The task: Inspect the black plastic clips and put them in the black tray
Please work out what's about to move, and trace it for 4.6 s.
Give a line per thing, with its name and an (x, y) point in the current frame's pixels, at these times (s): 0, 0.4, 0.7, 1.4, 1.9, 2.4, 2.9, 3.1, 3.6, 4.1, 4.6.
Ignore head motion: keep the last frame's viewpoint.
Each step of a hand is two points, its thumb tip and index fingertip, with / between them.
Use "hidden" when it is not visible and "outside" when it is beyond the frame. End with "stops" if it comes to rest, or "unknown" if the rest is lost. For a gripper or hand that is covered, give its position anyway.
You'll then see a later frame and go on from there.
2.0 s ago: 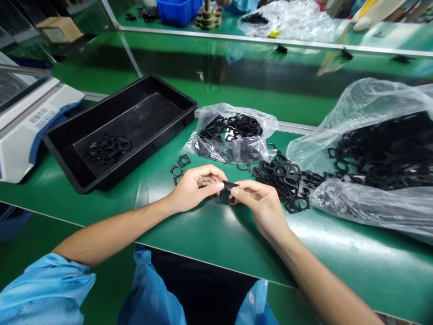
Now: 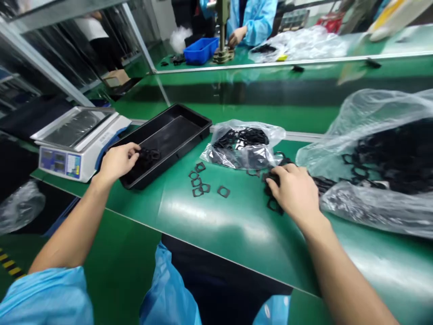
black square plastic clip frame: (223, 191) (223, 191) (219, 189) (234, 177) (236, 185) (237, 188) (237, 186) (236, 185) (235, 188) stops
black plastic ring clip: hidden hidden (257, 179) (247, 181) (241, 182) (239, 188) (238, 184) (238, 183) (236, 187) stops
left hand: (144, 148)/(139, 149) (214, 194)/(221, 188) (221, 191)/(221, 188) (232, 177)/(235, 176) (233, 181)/(234, 182) stops
right hand: (269, 176)/(269, 173) (270, 179)/(263, 181) (262, 176)/(254, 172) (241, 180)/(247, 171) (240, 181)/(251, 183) (240, 185)/(242, 186) (236, 186)/(244, 189) (237, 184)/(240, 189) (235, 185)/(237, 194) (234, 186)/(237, 196) (233, 187)/(238, 197)

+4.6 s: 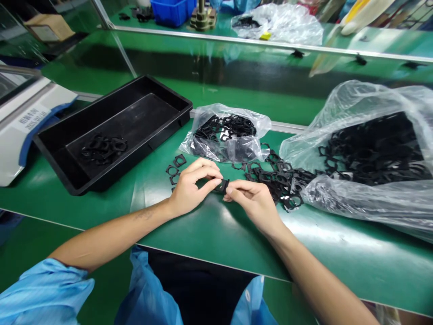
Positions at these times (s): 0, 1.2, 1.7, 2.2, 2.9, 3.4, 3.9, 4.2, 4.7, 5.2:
left hand: (221, 178)/(221, 179) (219, 178)/(216, 177) (220, 177)/(218, 176) (221, 184)/(227, 184) (220, 177)/(222, 180) (221, 187)/(225, 186) (224, 190)/(226, 190) (225, 194)/(227, 190) (226, 183)/(220, 181) (226, 185)/(221, 181)
right hand: (222, 187)/(226, 196) (229, 186)/(227, 192) (229, 187)/(227, 193) (232, 177)/(233, 196) (236, 183)/(229, 180) (236, 182)/(230, 181) (235, 182)/(227, 180) (236, 182)/(229, 183) (231, 182)/(233, 186) (230, 184)/(230, 187)

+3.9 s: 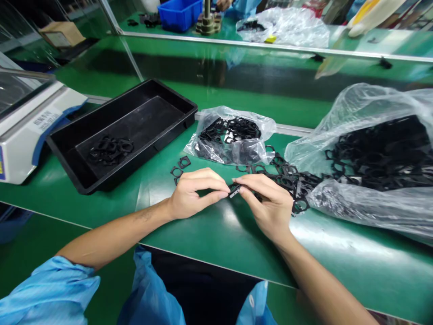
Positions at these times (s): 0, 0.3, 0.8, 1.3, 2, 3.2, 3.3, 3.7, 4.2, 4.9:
left hand: (228, 193)/(230, 193) (230, 197)/(231, 193) (230, 186)/(224, 184) (230, 188)/(225, 184) (231, 190)/(226, 186) (231, 190)/(231, 182) (230, 191)/(230, 184) (230, 188)/(224, 181) stops
right hand: (239, 185)/(232, 183) (240, 185)/(234, 186) (235, 185)/(237, 189) (234, 187)/(234, 190) (232, 189)/(236, 190) (228, 186)/(232, 184) (233, 182)/(236, 181) (233, 184)/(230, 182) stops

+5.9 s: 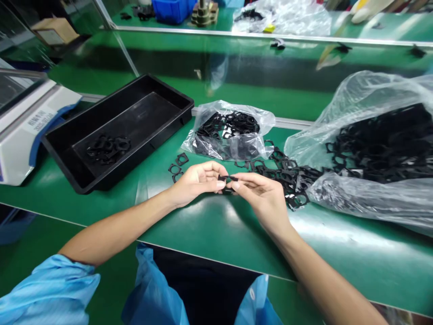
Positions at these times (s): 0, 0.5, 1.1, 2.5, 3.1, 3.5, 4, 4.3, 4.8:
left hand: (229, 184)/(226, 176) (227, 192)/(222, 190) (228, 193)/(227, 186) (231, 189)/(222, 185) (230, 189)/(222, 185) (228, 183)/(226, 179) (234, 183)/(231, 177) (233, 179)/(230, 177) (229, 178)/(227, 174)
right hand: (230, 183)/(230, 177) (225, 186)/(228, 185) (232, 182)/(234, 184) (227, 185)/(233, 185) (228, 185)/(233, 185) (231, 181)/(236, 181) (233, 180)/(236, 178) (232, 181)/(235, 180) (227, 191)/(229, 180)

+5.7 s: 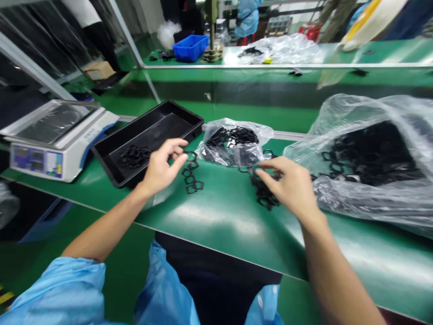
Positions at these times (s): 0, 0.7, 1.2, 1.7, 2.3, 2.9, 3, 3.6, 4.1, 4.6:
black square plastic clip frame: hidden (194, 184) (228, 166) (224, 177) (226, 178) (232, 184) (231, 184) (230, 182) stops
black plastic ring clip: hidden (257, 168) (237, 186) (235, 175) (233, 180) (236, 184) (235, 184) (233, 182) (230, 183) (230, 184)
left hand: (184, 155)/(186, 146) (200, 189)/(204, 183) (230, 171)/(233, 161) (226, 181)/(230, 172) (227, 181)/(230, 172) (230, 186)/(234, 178) (230, 186)/(234, 177) (227, 183)/(230, 174) (228, 186)/(231, 177) (228, 187)/(231, 178)
right hand: (256, 170)/(255, 166) (258, 169)/(252, 165) (239, 181)/(240, 175) (237, 175)/(244, 178) (237, 182)/(236, 183) (234, 183)/(238, 178) (234, 183)/(236, 179) (234, 179)/(236, 182) (230, 181)/(233, 184) (230, 181)/(232, 185)

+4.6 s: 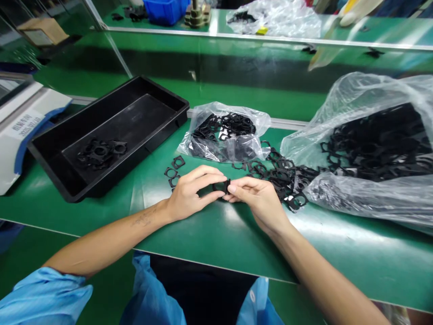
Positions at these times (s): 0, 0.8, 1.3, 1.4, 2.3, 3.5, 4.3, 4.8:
left hand: (223, 191)/(227, 180) (218, 181)/(217, 181) (218, 183)/(215, 181) (219, 183)/(215, 182) (217, 184)/(215, 185) (219, 183)/(216, 184) (223, 186)/(218, 186) (224, 186)/(221, 183)

